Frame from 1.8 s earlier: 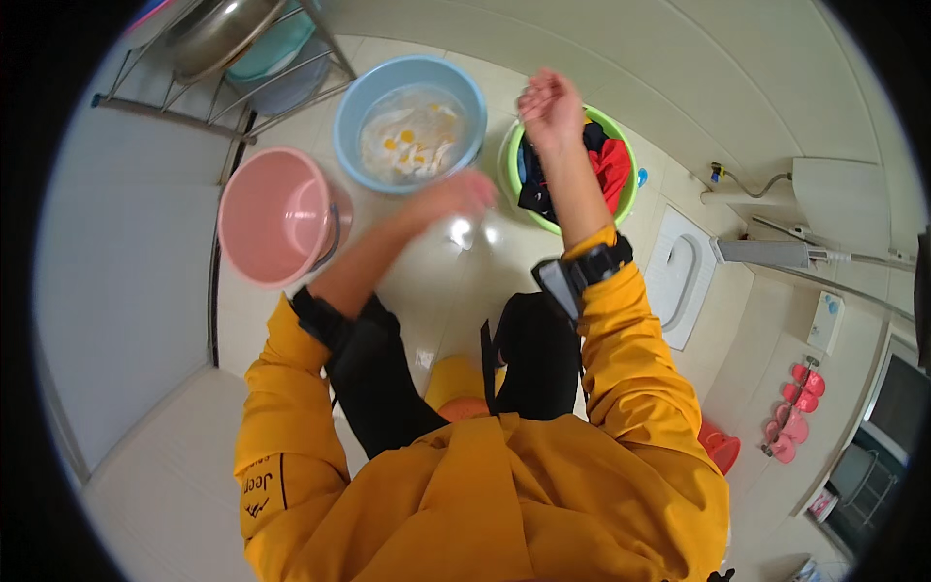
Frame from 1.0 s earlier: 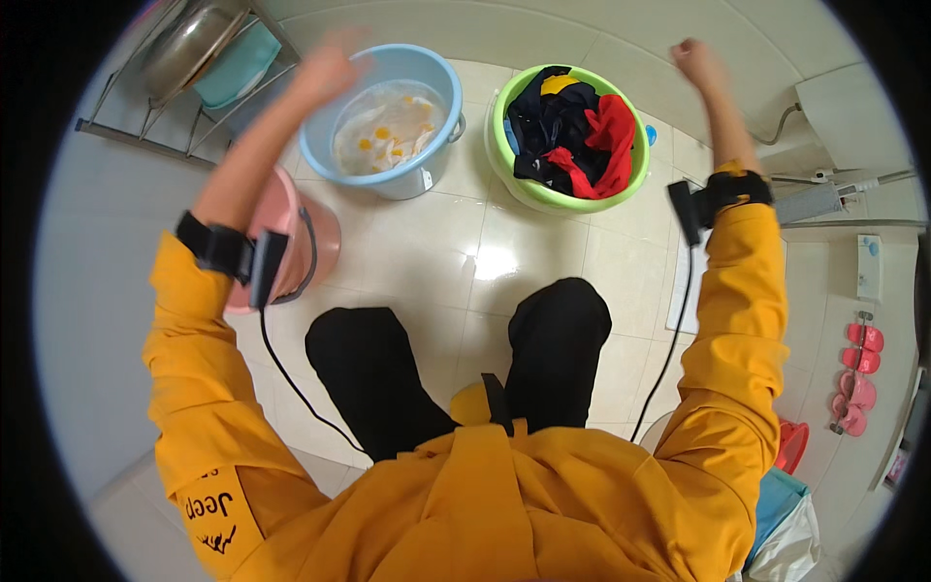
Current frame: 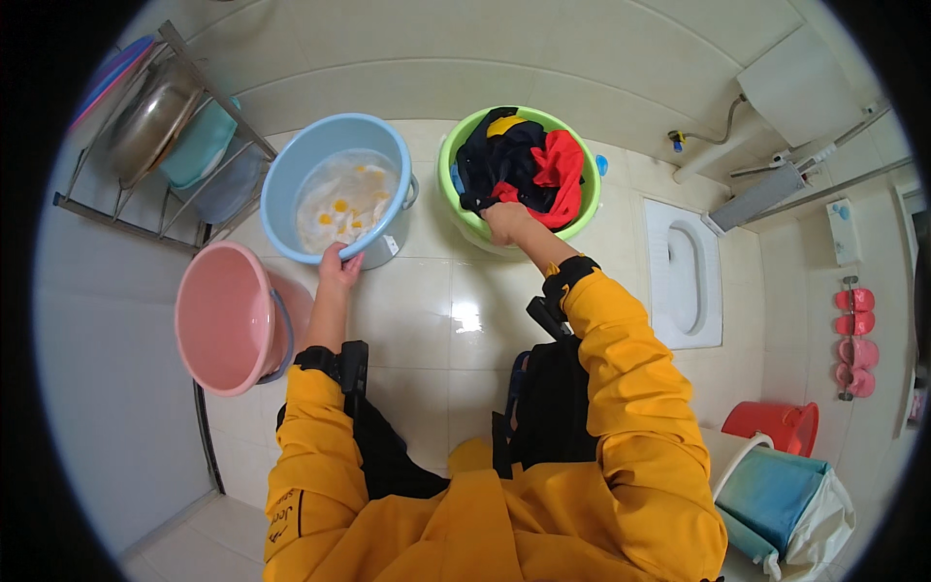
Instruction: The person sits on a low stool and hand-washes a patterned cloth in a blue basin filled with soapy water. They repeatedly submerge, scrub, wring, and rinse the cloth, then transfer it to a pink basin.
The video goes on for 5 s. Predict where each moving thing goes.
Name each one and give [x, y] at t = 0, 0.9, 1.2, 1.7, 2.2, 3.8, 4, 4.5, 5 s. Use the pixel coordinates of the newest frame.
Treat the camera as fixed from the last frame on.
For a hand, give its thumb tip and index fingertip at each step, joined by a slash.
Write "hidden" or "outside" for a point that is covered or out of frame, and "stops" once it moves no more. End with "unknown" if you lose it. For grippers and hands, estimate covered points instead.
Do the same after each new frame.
light blue plastic basin: [337, 189] [362, 249] [389, 286] [392, 287] [397, 291] [398, 277] stops
white cloth with yellow pattern: [342, 208] [342, 208] [342, 208] [342, 208] [342, 208] [342, 208] [342, 208] [413, 284] [405, 287]
green bucket of clothes: [519, 178] [509, 151] stops
blue detergent pump bottle: [601, 166] [588, 181] [583, 189] [582, 178] [582, 178] [553, 234] [532, 268] [494, 297] [499, 305]
left hand: [342, 241]/[348, 245] [380, 324]/[383, 326] [396, 367]/[398, 368] [252, 366]/[251, 359] [313, 316]/[318, 323] [330, 246]/[320, 226] [357, 250]/[355, 227] [367, 296]/[359, 258] [366, 235]/[374, 243]
right hand: [500, 233]/[494, 225] [589, 167]/[602, 164] [595, 168]/[597, 168] [592, 398]/[594, 413] [589, 453]/[584, 462] [600, 191]/[597, 194] [582, 213]/[581, 221] [528, 265]/[521, 265] [570, 252]/[564, 270]

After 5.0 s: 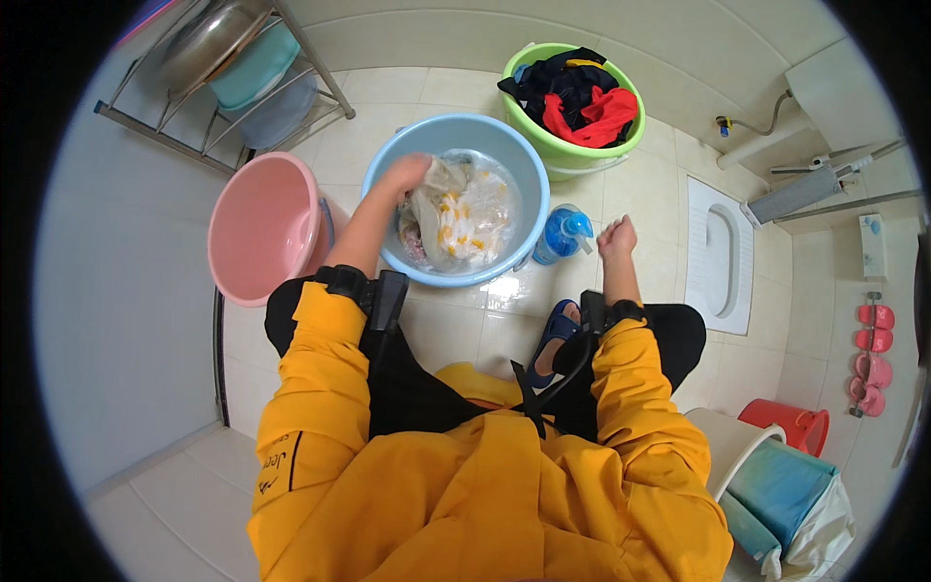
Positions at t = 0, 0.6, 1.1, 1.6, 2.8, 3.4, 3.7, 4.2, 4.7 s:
white cloth with yellow pattern: [460, 214] [459, 220] [469, 211] [472, 216] [420, 180] [407, 159] [394, 139] [456, 179] [458, 170]
left hand: [428, 157]/[434, 168] [434, 205]/[432, 178] [463, 235]/[475, 225] [472, 178]/[471, 177] [384, 114]/[411, 120] [380, 71]/[393, 78] [332, 101]/[349, 85] [422, 119]/[445, 123] [456, 130]/[460, 139]
right hand: [621, 206]/[614, 221] [545, 96]/[547, 115] [544, 107]/[530, 101] [571, 125]/[564, 140] [452, 100]/[440, 105] [438, 159]/[422, 160] [458, 128]/[454, 133] [412, 139]/[421, 139] [462, 87]/[467, 113]

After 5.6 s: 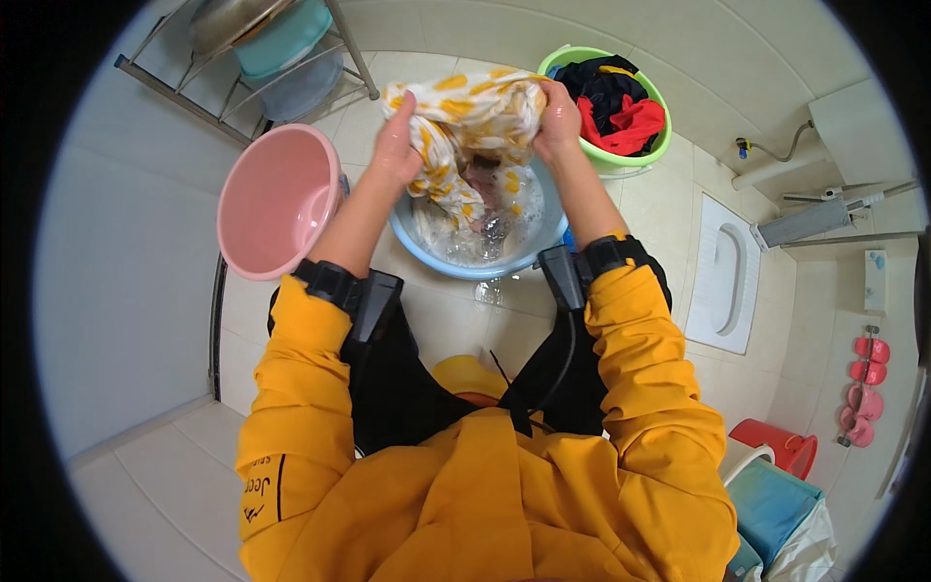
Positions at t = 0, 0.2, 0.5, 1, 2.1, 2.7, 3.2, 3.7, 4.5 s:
white cloth with yellow pattern: [468, 128] [478, 163] [479, 200] [496, 167] [443, 162] [479, 168] [487, 161] [478, 205] [449, 146]
left hand: [407, 91]/[433, 94] [442, 113]/[468, 122] [464, 117]/[485, 129] [477, 160]/[466, 143] [337, 77]/[349, 65] [431, 130]/[444, 117] [453, 125]/[472, 113] [451, 117]/[478, 121] [360, 77]/[394, 61]
right hand: [528, 86]/[521, 77] [438, 127]/[442, 123] [463, 123]/[469, 129] [508, 90]/[502, 88] [537, 163]/[542, 157] [543, 106]/[538, 95] [538, 93]/[529, 86] [443, 135]/[451, 145] [501, 153]/[494, 146]

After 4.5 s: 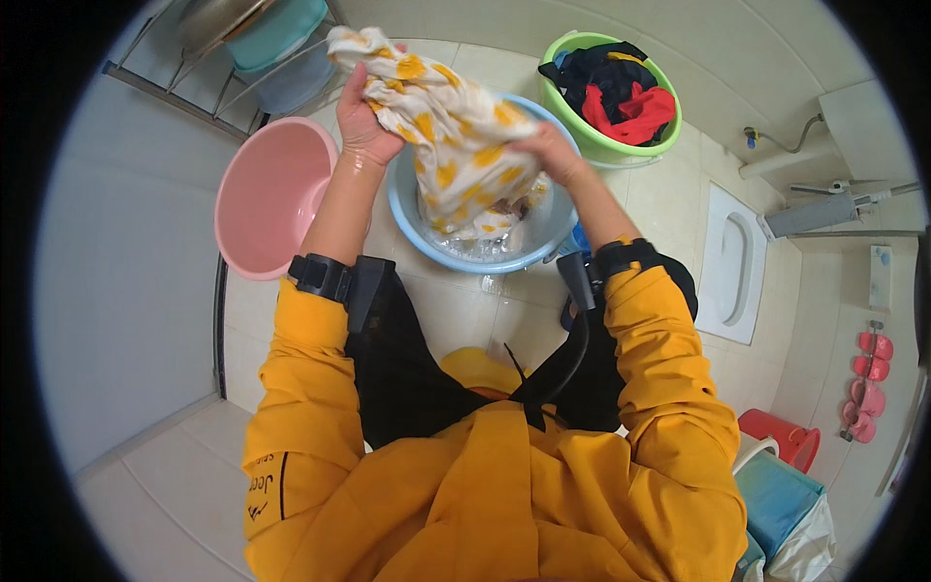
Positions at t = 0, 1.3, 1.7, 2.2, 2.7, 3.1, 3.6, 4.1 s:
white cloth with yellow pattern: [455, 138] [496, 160] [501, 148] [500, 175] [482, 150] [499, 160] [488, 201] [490, 163]
left hand: [359, 68]/[395, 50] [475, 115]/[507, 122] [447, 121]/[454, 105] [478, 118]/[502, 118] [437, 88]/[464, 94] [456, 114]/[474, 125] [469, 116]/[489, 119] [449, 104]/[482, 125]
right hand: [510, 144]/[501, 136] [511, 112]/[517, 119] [563, 112]/[550, 95] [492, 100]/[494, 108] [496, 120]/[498, 134] [527, 99]/[539, 79] [455, 121]/[464, 130] [519, 91]/[511, 116]

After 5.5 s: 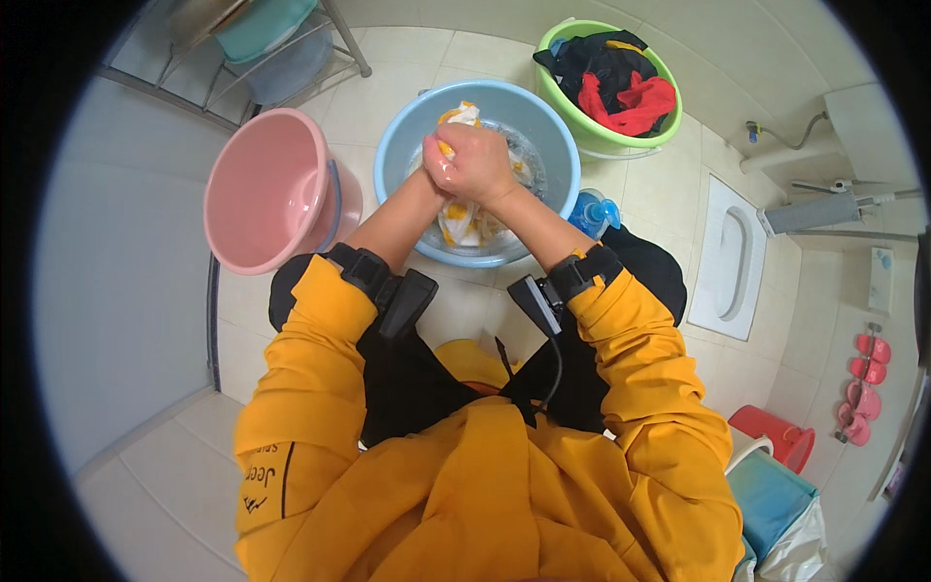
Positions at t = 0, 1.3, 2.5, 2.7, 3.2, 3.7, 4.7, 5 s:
white cloth with yellow pattern: [465, 196] [426, 154] [486, 182] [473, 177] [442, 156] [469, 197] [488, 158] [515, 144]
left hand: [473, 118]/[496, 119] [400, 92]/[439, 93] [487, 115]/[512, 130] [492, 149]/[476, 127] [406, 106]/[427, 92] [452, 112]/[478, 117] [474, 127]/[486, 111] [471, 159]/[477, 144]
right hand: [435, 136]/[450, 144] [474, 178]/[474, 171] [508, 98]/[518, 111] [496, 104]/[501, 120] [489, 181]/[490, 164] [453, 124]/[467, 118] [540, 133]/[537, 129] [610, 89]/[589, 70]

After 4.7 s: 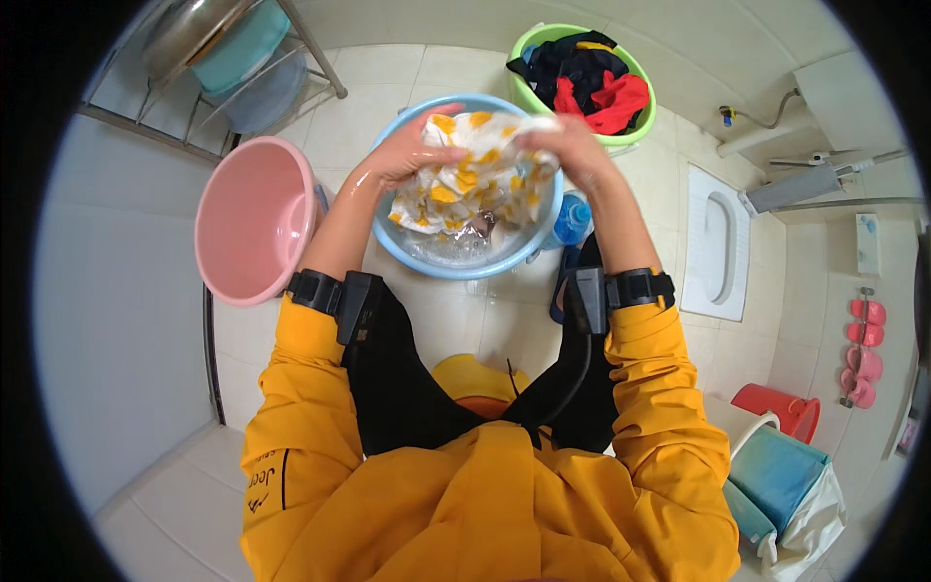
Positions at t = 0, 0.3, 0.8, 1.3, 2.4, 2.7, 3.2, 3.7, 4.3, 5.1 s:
white cloth with yellow pattern: [473, 170] [497, 154] [465, 183] [460, 200] [456, 194] [462, 207] [459, 196] [455, 194] [469, 186] [478, 197]
left hand: [457, 141]/[466, 124] [456, 173]/[460, 157] [425, 134]/[452, 138] [458, 136]/[474, 147] [426, 136]/[443, 130] [450, 140]/[470, 138] [442, 128]/[450, 129] [435, 139]/[439, 131] [445, 148]/[464, 149] [469, 133]/[491, 142]
right hand: [522, 142]/[518, 137] [586, 92]/[564, 75] [410, 156]/[411, 148] [468, 115]/[478, 128] [471, 121]/[470, 112] [437, 132]/[442, 137] [480, 114]/[482, 131] [471, 160]/[465, 156] [505, 107]/[503, 102] [487, 125]/[486, 137]

